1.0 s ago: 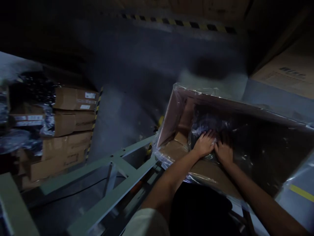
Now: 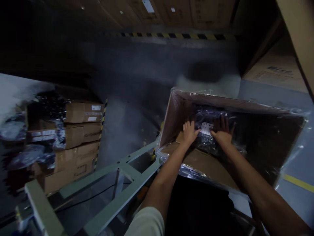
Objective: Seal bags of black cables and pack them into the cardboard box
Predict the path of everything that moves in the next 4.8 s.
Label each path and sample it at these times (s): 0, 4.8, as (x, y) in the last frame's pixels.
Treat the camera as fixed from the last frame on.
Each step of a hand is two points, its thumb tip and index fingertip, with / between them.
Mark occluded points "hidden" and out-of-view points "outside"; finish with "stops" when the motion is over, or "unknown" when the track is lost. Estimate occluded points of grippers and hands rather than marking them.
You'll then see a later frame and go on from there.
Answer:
flat cardboard sheet: (302, 36) outside
left hand: (202, 127)/(197, 117) (259, 201)/(251, 169)
right hand: (211, 129)/(215, 119) outside

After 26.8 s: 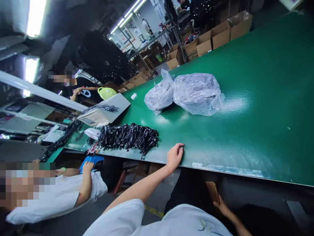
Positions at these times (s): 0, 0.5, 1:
left hand: (181, 148)/(183, 146) (182, 150)/(184, 147) (186, 135)/(173, 120)

